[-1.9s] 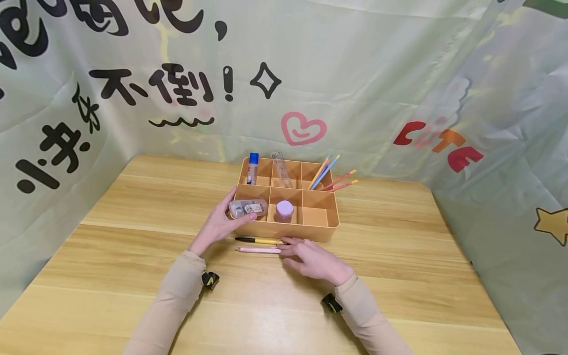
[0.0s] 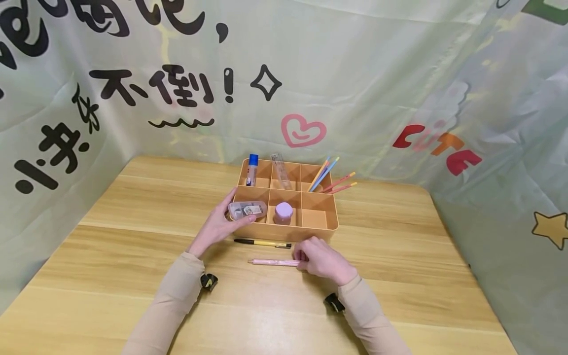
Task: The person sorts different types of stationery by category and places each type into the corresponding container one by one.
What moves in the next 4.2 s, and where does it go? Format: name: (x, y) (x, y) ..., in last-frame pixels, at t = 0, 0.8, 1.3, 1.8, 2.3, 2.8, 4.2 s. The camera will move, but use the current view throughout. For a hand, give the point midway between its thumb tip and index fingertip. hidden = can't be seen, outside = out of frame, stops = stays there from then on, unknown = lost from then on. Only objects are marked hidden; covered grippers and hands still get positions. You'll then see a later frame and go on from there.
pink pen: (276, 262) (287, 260) (294, 238) (310, 217) (323, 201) (336, 193) (345, 192)
right hand: (303, 266) (310, 255) (320, 235) (338, 215) (351, 203) (362, 198) (367, 198)

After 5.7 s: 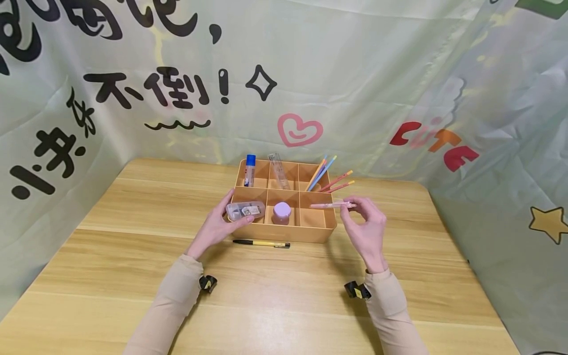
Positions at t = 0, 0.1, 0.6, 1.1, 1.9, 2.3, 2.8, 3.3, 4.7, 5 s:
pink pen: (332, 205) (331, 206) (328, 210) (326, 212) (325, 217) (324, 219) (318, 222) stops
left hand: (246, 203) (246, 203) (245, 204) (245, 204) (245, 204) (245, 204) (245, 204) (245, 204) (243, 212) (245, 217)
right hand: (350, 205) (349, 206) (342, 210) stops

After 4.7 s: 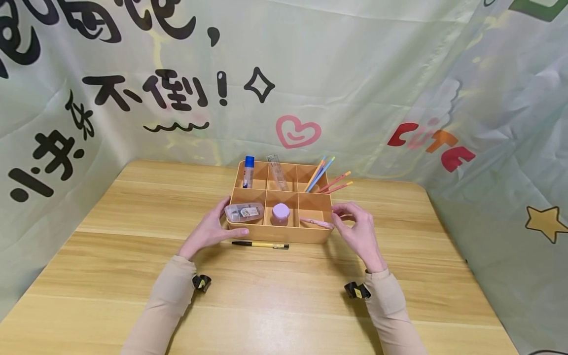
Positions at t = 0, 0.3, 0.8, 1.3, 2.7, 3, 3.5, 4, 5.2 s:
left hand: (242, 213) (244, 219) (242, 226) (235, 241) (234, 246) stops

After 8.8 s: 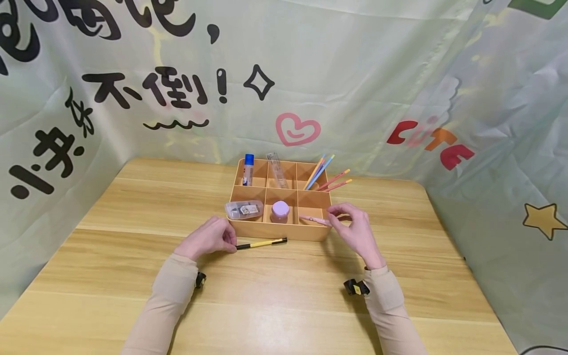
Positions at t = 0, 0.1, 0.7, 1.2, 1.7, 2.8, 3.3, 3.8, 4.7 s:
right hand: (334, 214) (334, 214) (333, 215) (333, 215) (333, 215) (331, 214) (330, 215) (309, 228) unknown

